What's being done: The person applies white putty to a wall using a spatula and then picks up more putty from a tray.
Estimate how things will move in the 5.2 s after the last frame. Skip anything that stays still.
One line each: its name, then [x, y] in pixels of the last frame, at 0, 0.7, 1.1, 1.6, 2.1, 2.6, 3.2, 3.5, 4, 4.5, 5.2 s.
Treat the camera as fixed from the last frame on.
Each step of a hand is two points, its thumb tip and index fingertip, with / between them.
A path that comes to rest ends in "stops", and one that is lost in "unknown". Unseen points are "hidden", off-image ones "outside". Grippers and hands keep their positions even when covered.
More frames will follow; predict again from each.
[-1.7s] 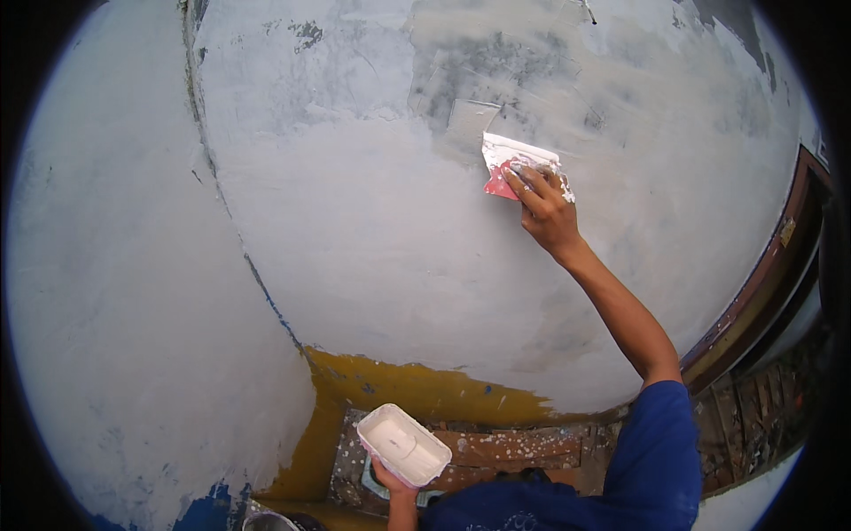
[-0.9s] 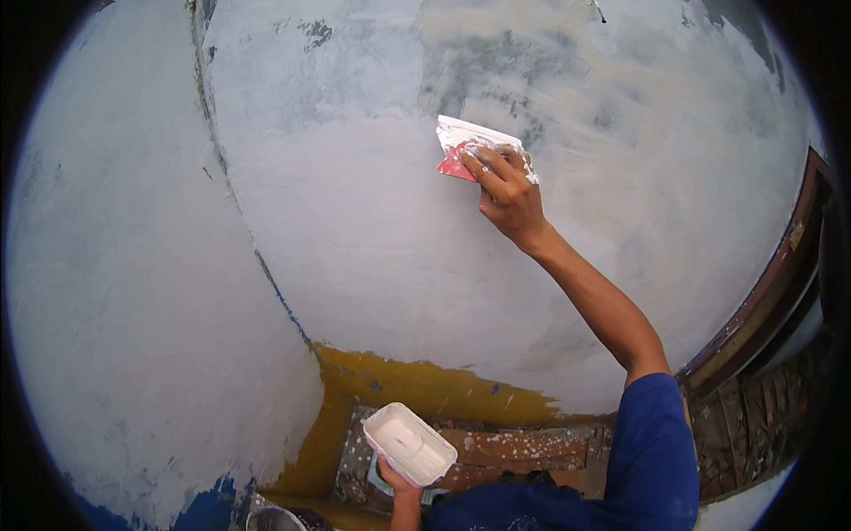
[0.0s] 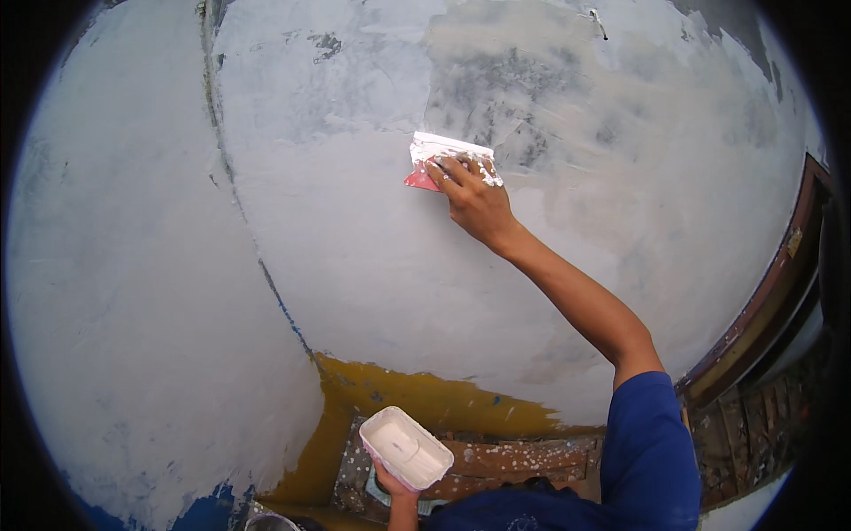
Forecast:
red putty spatula with white-coated blade: [451, 161] [494, 125] [490, 102] [526, 146] [529, 130] [574, 18] [525, 28] [444, 143] [448, 149] [453, 175] [528, 172]
right hand: [459, 182]/[433, 161] [509, 145]/[487, 118] [496, 132]/[475, 104] [533, 178]/[506, 153] [535, 164]/[514, 133] [569, 50]/[554, 20] [530, 58]/[509, 26] [464, 156]/[433, 136] [469, 167]/[439, 142] [465, 197]/[438, 176] [545, 197]/[520, 173]

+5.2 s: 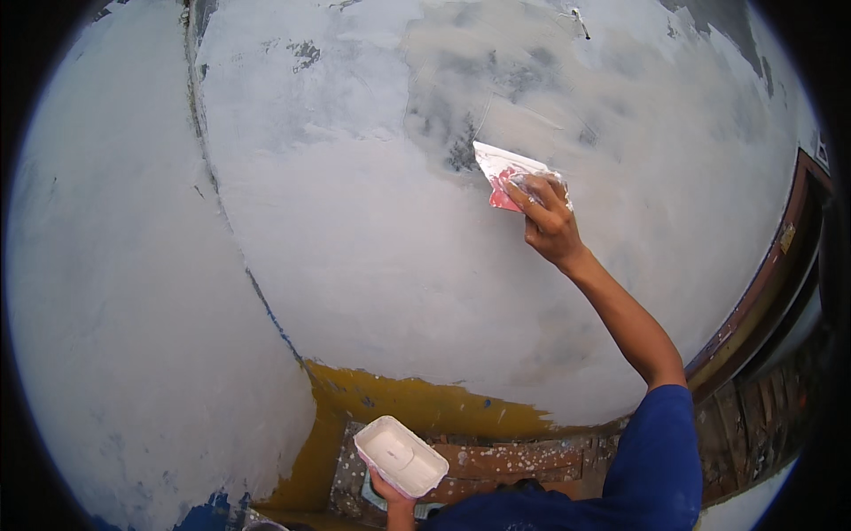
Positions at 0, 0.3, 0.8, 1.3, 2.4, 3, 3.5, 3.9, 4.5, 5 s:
red putty spatula with white-coated blade: [517, 177] [583, 102] [509, 165] [552, 159] [483, 158] [507, 130] [495, 165] [508, 222] [448, 202] [471, 210]
right hand: [535, 202]/[509, 178] [585, 137]/[567, 104] [510, 207]/[486, 181] [542, 205]/[530, 168] [474, 206]/[452, 175] [501, 175]/[481, 136] [500, 209]/[474, 173] [521, 251]/[495, 231] [458, 233]/[433, 202] [485, 239]/[457, 213]

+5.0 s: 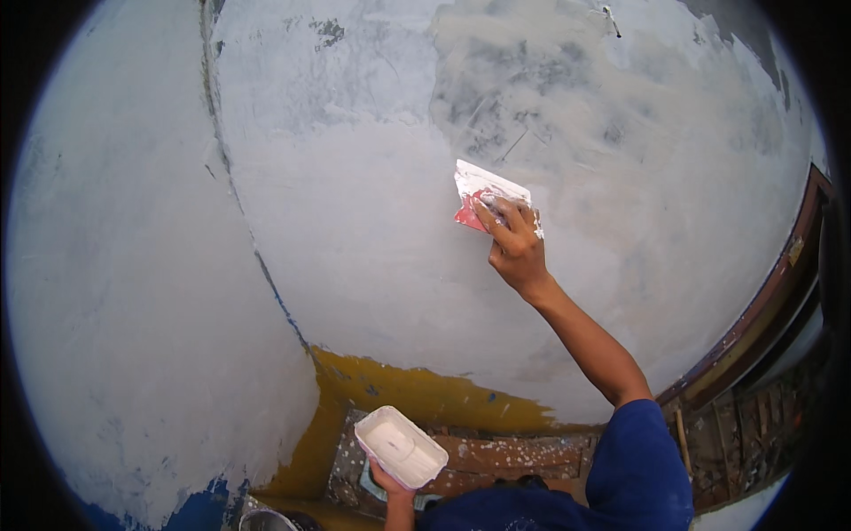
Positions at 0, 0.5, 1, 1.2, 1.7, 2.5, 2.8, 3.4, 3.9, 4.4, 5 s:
red putty spatula with white-coated blade: [491, 199] [495, 211] [521, 182] [505, 209] [550, 195] [623, 148] [612, 187] [572, 221] [641, 137] [679, 98] [641, 150]
white rectangular putty tray: [400, 447] [400, 447] [403, 448] [404, 448] [404, 448] [408, 445] [410, 445] [427, 437] [421, 443] [415, 446] [411, 446]
left hand: [368, 455]/[384, 432] [364, 455]/[382, 433] [370, 455]/[388, 432] [367, 456]/[384, 433] [370, 453]/[386, 432] [376, 451]/[392, 429] [375, 449]/[393, 428] [392, 438]/[412, 419] [389, 445]/[409, 425] [382, 452]/[401, 430] [378, 454]/[395, 432]
right hand: [503, 229]/[478, 201] [501, 242]/[478, 217] [525, 219]/[504, 190] [517, 237]/[494, 212] [559, 225]/[543, 197] [604, 197]/[595, 161] [621, 213]/[612, 186] [583, 241]/[569, 217] [638, 164]/[631, 139] [677, 117]/[673, 91] [627, 183]/[625, 153]

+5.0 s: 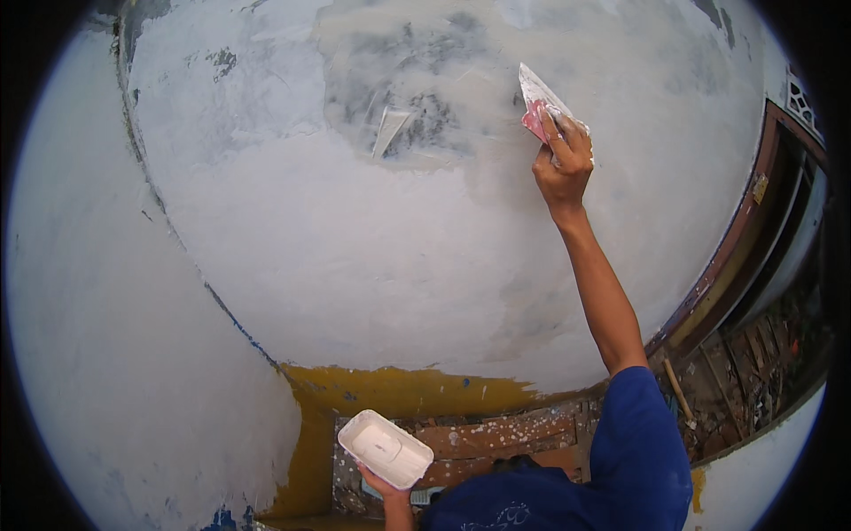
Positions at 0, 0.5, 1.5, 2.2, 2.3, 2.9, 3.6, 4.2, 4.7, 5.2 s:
red putty spatula with white-coated blade: [548, 109] [601, 79] [608, 120] [580, 107] [581, 103] [506, 140] [471, 164] [541, 174] [495, 169] [498, 141]
right hand: [539, 147]/[528, 115] [601, 107]/[595, 80] [606, 145]/[605, 120] [583, 122]/[584, 98] [579, 123]/[579, 99] [505, 182]/[494, 157] [480, 197]/[463, 173] [540, 195]/[534, 170] [512, 193]/[498, 168] [509, 173]/[493, 150]

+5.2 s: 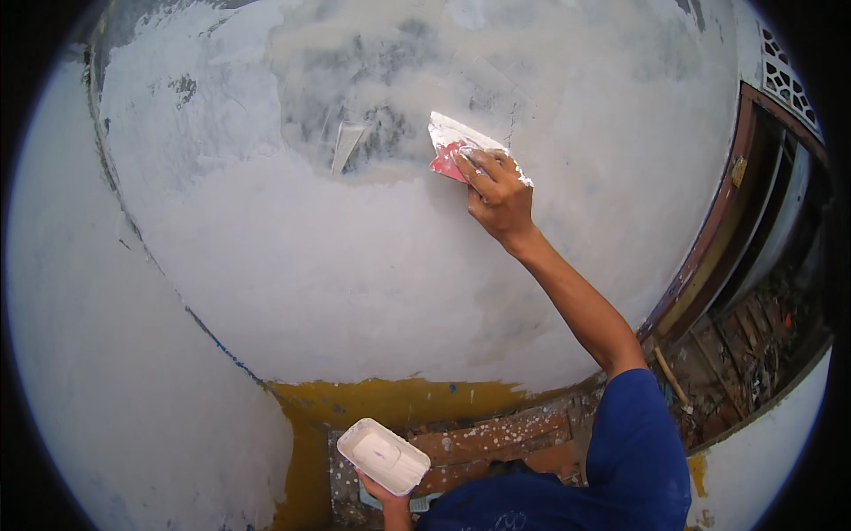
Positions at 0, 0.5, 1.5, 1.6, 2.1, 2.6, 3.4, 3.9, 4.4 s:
red putty spatula with white-coated blade: [465, 147] [483, 161] [514, 166] [481, 213] [507, 160] [559, 94] [529, 42] [439, 77] [614, 56]
right hand: [479, 178]/[460, 157] [487, 194]/[477, 169] [513, 201]/[504, 178] [492, 235]/[480, 217] [511, 192]/[501, 168] [554, 118]/[552, 93] [533, 65]/[523, 42] [449, 110]/[430, 91] [613, 72]/[614, 58]

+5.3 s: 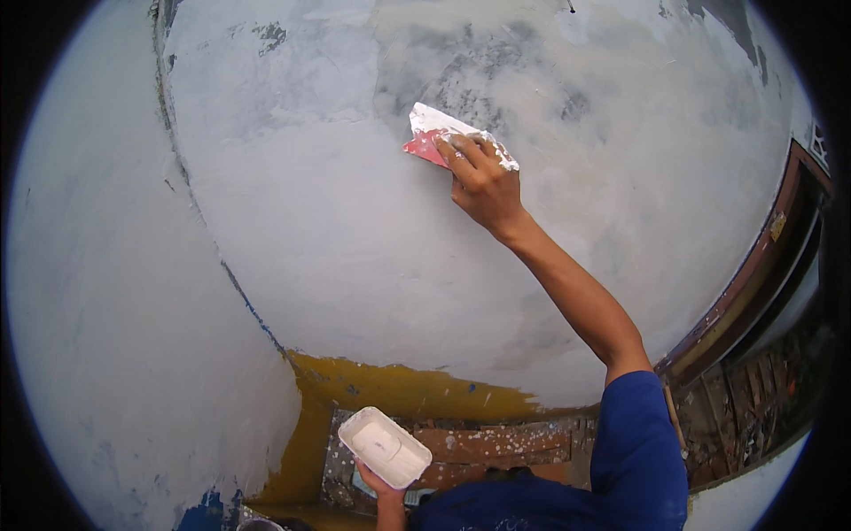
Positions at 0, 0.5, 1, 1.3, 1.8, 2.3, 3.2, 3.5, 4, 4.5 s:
red putty spatula with white-coated blade: [448, 138] [447, 65] [393, 16] [352, 89] [346, 138] [344, 149] [391, 54] [372, 35] [345, 151] [328, 135]
left hand: [354, 456]/[370, 432] [350, 458]/[365, 433] [347, 457]/[360, 433] [345, 462]/[356, 436] stops
right hand: [466, 163]/[446, 143] [461, 96]/[441, 73] [402, 51]/[385, 35] [371, 95]/[354, 86] [362, 147]/[342, 136] [370, 147]/[351, 140] [391, 91]/[368, 77] [392, 61]/[361, 45] [366, 167]/[340, 153] [350, 146]/[328, 135]

